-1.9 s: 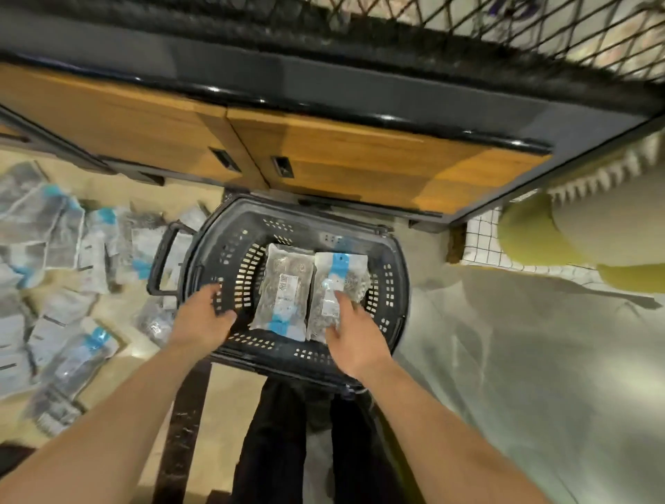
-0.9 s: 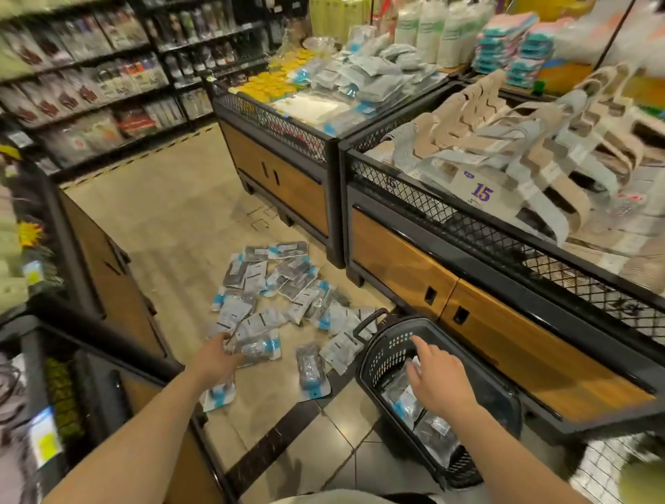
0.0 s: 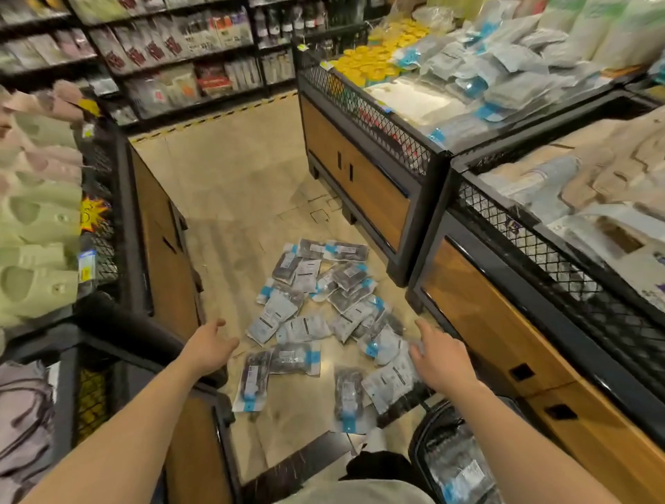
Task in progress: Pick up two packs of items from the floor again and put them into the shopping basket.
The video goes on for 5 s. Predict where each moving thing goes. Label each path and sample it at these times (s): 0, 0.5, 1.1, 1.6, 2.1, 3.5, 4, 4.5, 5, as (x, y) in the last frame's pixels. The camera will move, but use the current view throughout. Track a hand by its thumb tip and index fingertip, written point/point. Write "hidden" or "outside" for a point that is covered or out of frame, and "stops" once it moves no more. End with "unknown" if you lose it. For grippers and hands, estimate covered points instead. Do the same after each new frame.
clear pack of steel scourers: (295, 358) (295, 358) (295, 358) (292, 354) (294, 338) (355, 241) (413, 309) (467, 392) (522, 501)
white-backed pack of steel scourers: (353, 317) (353, 317) (353, 317) (352, 318) (340, 324) (433, 296) (469, 422) outside outside
left hand: (239, 337)/(223, 318) (266, 315)/(257, 307) (297, 355)/(293, 370) (294, 355)/(297, 358) (297, 326)/(286, 342) (362, 229)/(354, 236) (426, 294)/(425, 294) (488, 384)/(471, 362) (548, 497)/(511, 467)
right hand: (410, 339)/(416, 314) (365, 293)/(372, 281) (347, 337)/(357, 337) (340, 322)/(346, 334) (340, 325)/(347, 328) (422, 307)/(446, 307) (447, 432)/(472, 451) outside outside

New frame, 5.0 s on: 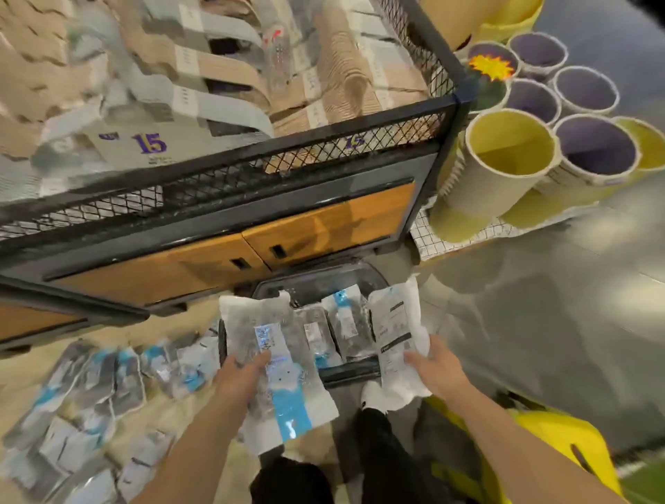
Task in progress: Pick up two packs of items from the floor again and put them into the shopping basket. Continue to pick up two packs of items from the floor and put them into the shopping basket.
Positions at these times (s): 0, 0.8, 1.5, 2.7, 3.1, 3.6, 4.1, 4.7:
clear pack of steel scourers: (275, 366) (306, 346) (311, 340) stops
white-backed pack of steel scourers: (398, 341) (345, 331) (346, 321) (345, 312) stops
white-backed pack of steel scourers: (239, 374) (239, 374) (239, 374) (239, 374) (239, 374) (239, 374) (239, 374) (238, 359)
left hand: (271, 349)/(254, 359) (305, 333)/(298, 340) (308, 337)/(298, 339) outside outside outside (185, 451)/(182, 452) (229, 415)/(231, 428)
right hand: (407, 354)/(417, 340) (352, 327)/(354, 325) (360, 337)/(364, 326) (317, 377)/(307, 339) (243, 402)/(234, 364) (92, 424)/(102, 386) (193, 386)/(194, 363) (232, 372)/(249, 352)

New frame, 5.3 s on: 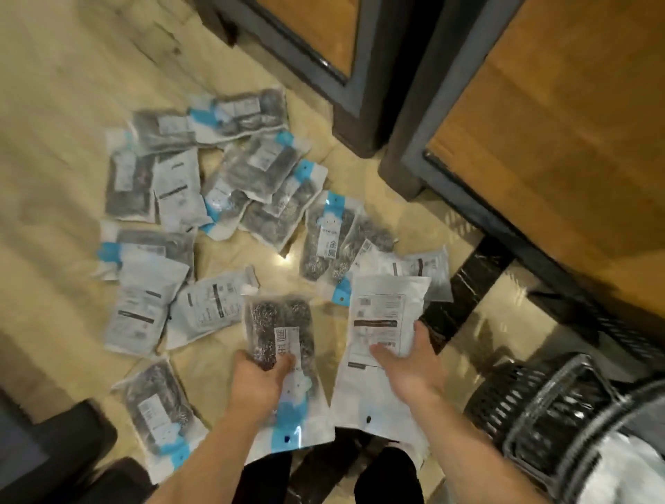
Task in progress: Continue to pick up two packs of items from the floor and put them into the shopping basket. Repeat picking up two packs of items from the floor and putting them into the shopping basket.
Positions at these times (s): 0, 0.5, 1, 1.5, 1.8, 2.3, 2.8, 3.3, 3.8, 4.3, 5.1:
clear pack of steel scourers: (287, 369) outside hidden hidden hidden hidden outside outside (617, 502) outside outside
white-backed pack of steel scourers: (379, 353) outside hidden hidden hidden hidden outside outside outside (637, 490) (637, 490)

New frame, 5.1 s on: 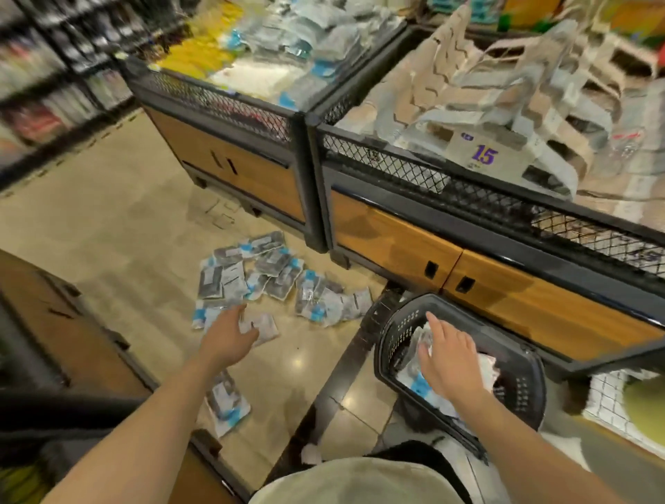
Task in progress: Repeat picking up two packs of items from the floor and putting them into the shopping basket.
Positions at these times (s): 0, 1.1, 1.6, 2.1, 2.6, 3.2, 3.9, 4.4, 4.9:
clear pack of steel scourers: (324, 299) (324, 299) (324, 299) (323, 298) (315, 295) (251, 248) (243, 226) (322, 260) (411, 308)
white-backed pack of steel scourers: (346, 306) (346, 306) (346, 306) (345, 302) (337, 292) (296, 258) (307, 251) (372, 337) (519, 435)
left hand: (257, 329)/(244, 305) (235, 237)/(228, 230) (285, 288)/(284, 282) (317, 302)/(309, 299) (312, 294)/(308, 296) (245, 241)/(241, 242) (230, 213)/(226, 220) (309, 242)/(305, 250) (432, 301)/(417, 291)
right hand: (420, 339)/(429, 312) (327, 240)/(337, 227) (334, 290)/(347, 293) (340, 299)/(348, 315) (334, 293)/(335, 297) (291, 255)/(305, 256) (297, 238)/(312, 241) (360, 322)/(383, 337) (530, 425)/(558, 445)

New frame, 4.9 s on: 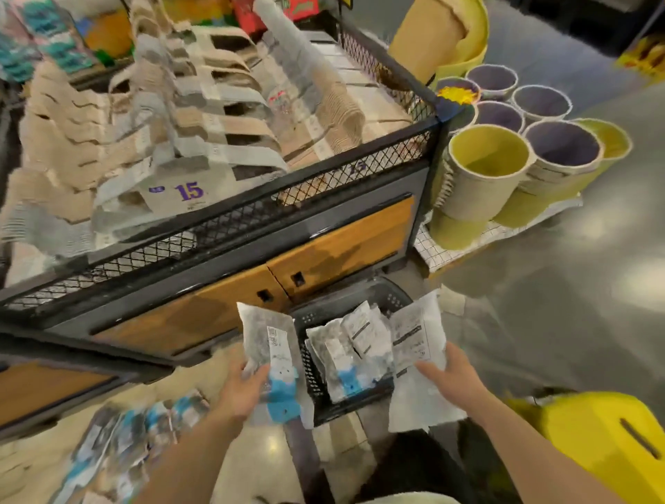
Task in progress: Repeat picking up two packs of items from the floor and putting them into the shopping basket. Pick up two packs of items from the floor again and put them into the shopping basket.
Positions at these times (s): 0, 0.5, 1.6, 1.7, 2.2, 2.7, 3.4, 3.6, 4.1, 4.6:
black shopping basket: (348, 343) (348, 343) (353, 355) (348, 357) (311, 368) (329, 363) (317, 323) stops
clear pack of steel scourers: (275, 364) (322, 369) (283, 378) stops
white-backed pack of steel scourers: (421, 362) (404, 338) (319, 353) stops
left hand: (275, 359)/(259, 358) (324, 348)/(312, 357) (306, 390)/(291, 369) (301, 394)/(287, 372) (263, 411)/(246, 392) (227, 419)/(224, 402) outside outside outside outside
right hand: (418, 361)/(440, 345) (401, 323)/(410, 312) (414, 332)/(414, 308) (417, 336)/(412, 310) (374, 344)/(369, 318) (332, 354)/(335, 333) (180, 493)/(160, 486) outside outside outside

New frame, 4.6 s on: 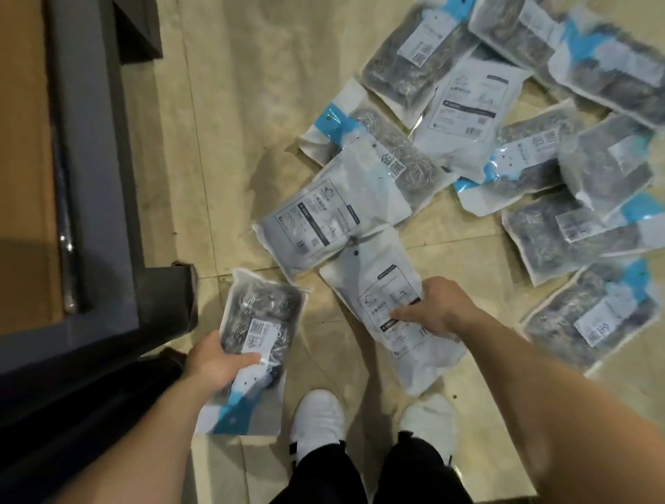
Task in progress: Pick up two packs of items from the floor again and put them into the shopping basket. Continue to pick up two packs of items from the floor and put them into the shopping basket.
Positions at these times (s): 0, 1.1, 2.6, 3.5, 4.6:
clear pack of steel scourers: (253, 353) hidden hidden outside hidden
white-backed pack of steel scourers: (393, 310) hidden hidden outside hidden

